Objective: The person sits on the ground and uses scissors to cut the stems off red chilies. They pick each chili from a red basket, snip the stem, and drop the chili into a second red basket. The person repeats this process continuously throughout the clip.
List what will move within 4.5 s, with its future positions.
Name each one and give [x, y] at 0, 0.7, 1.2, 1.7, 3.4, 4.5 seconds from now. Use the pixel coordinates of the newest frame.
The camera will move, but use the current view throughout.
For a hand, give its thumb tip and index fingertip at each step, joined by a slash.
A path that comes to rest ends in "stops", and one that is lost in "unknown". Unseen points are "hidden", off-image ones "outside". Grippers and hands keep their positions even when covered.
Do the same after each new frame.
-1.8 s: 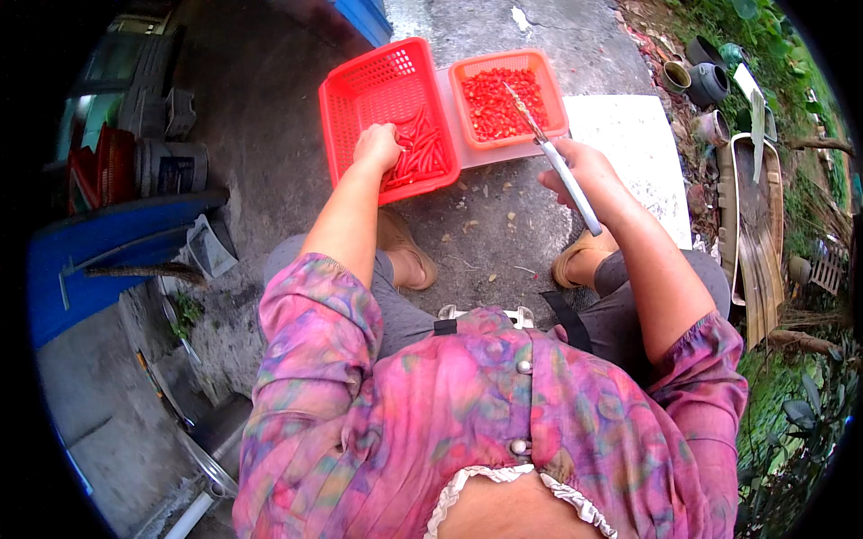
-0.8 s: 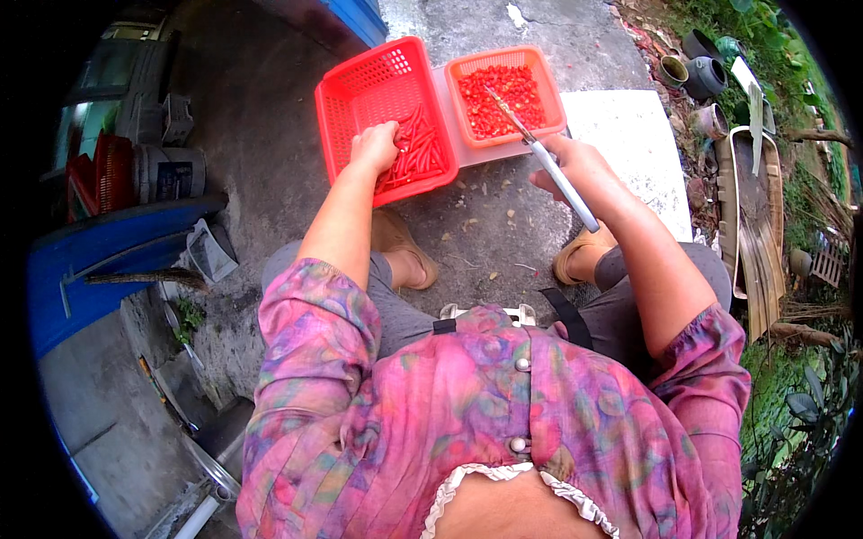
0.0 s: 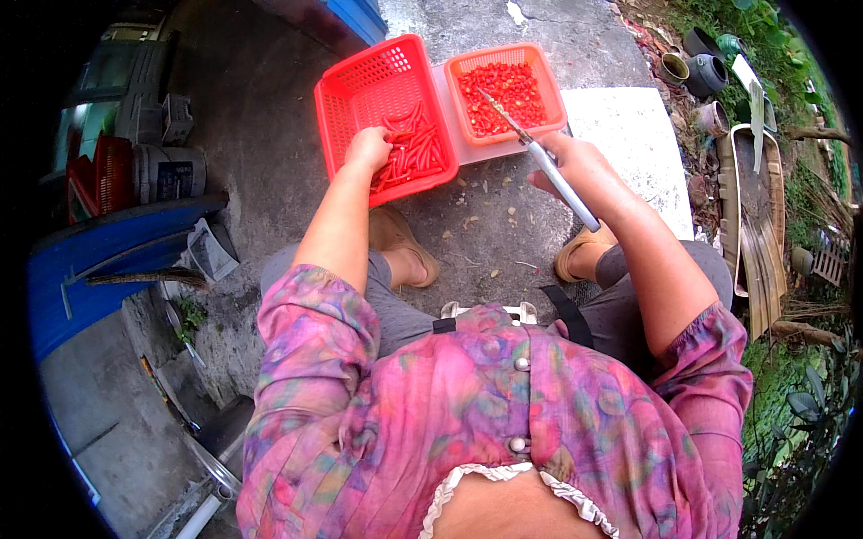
grey-handled scissors: [531, 144] [533, 148] [532, 149] [532, 135] [534, 122] [529, 143]
bunch of red chilies: hidden hidden hidden [406, 117] [502, 177] [460, 124]
left hand: [389, 145]/[389, 134] [398, 134]/[383, 134] [395, 124]/[385, 120] [405, 110]/[411, 106] [510, 178]/[521, 178] [460, 112]/[468, 122]
right hand: [536, 179]/[542, 162] [535, 176]/[545, 165] [539, 179]/[546, 157] [534, 165]/[539, 142] [520, 157]/[518, 126] [533, 184]/[523, 150]

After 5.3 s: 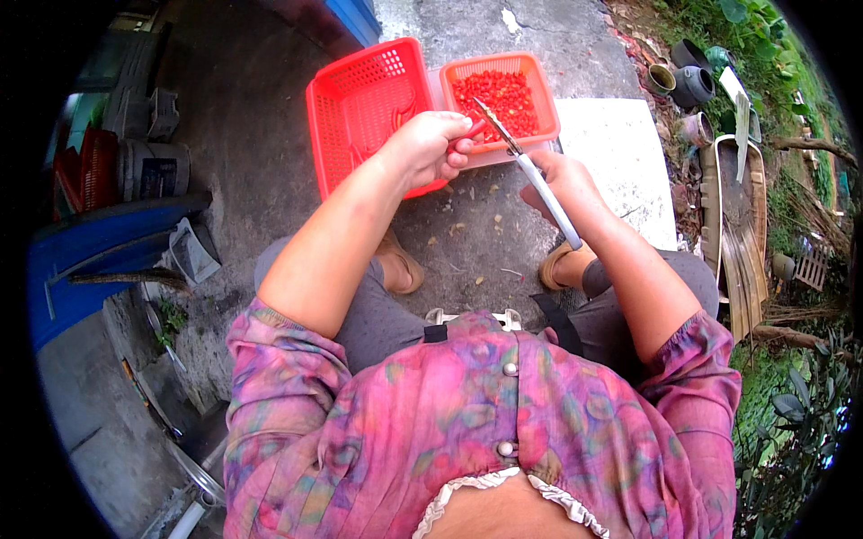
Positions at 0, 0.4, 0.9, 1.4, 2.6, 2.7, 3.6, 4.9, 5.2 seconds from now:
left hand: [469, 122]/[474, 130] [481, 126]/[487, 136] [469, 118]/[476, 125] [478, 131]/[485, 143] [468, 114]/[473, 132] [475, 116]/[480, 135] [478, 124]/[480, 141] [475, 118]/[481, 135] [485, 124]/[487, 139]

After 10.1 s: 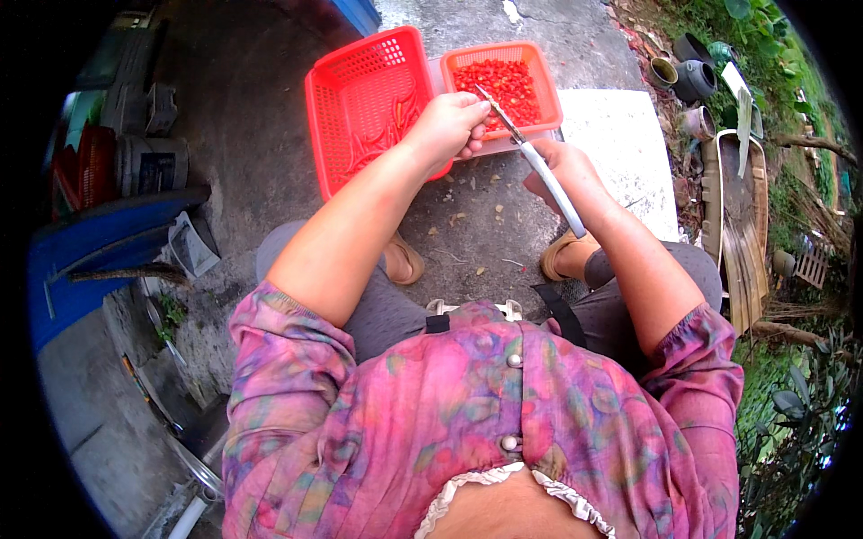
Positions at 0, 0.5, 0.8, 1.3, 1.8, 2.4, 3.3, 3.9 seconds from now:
bunch of red chilies: hidden hidden hidden hidden hidden hidden [403, 103] [457, 133]
left hand: [488, 103]/[485, 121] [497, 96]/[495, 116] [491, 96]/[491, 112] [361, 144]/[360, 144] [362, 127]/[360, 122] [399, 118]/[386, 114] [414, 116]/[420, 114] [460, 140]/[469, 152]
right hand: [533, 183]/[525, 165] [531, 183]/[525, 166] [533, 174]/[530, 160] [524, 171]/[522, 151] [525, 173]/[523, 152] [523, 176]/[526, 158] [515, 184]/[510, 154] [517, 189]/[503, 156]

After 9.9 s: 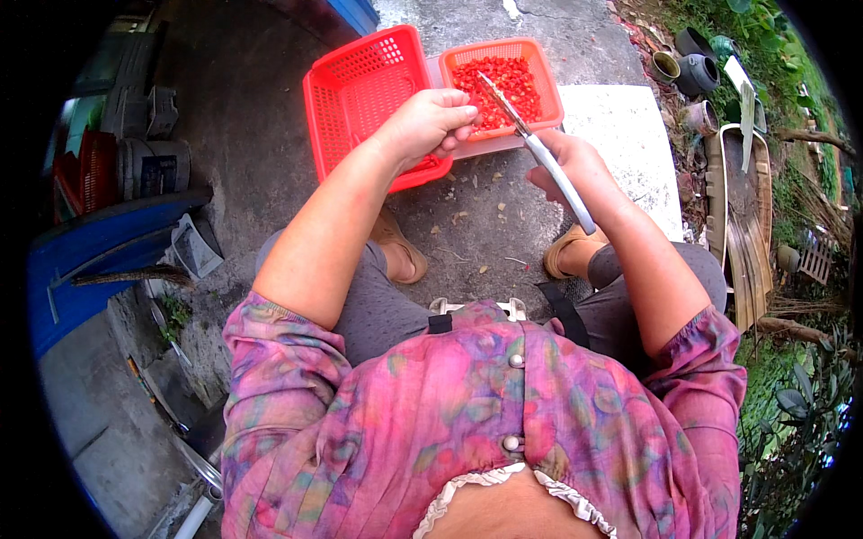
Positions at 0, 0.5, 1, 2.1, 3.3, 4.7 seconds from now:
bunch of red chilies: hidden hidden hidden hidden [404, 118] [482, 112]
left hand: [475, 111]/[481, 120] [478, 112]/[482, 124] [486, 116]/[487, 126] [415, 150]/[403, 144] [411, 106]/[414, 111] [476, 116]/[473, 127]
right hand: [534, 180]/[527, 152] [533, 180]/[524, 153] [530, 181]/[523, 150] [526, 166]/[526, 141] [523, 174]/[525, 147] [541, 163]/[537, 125]

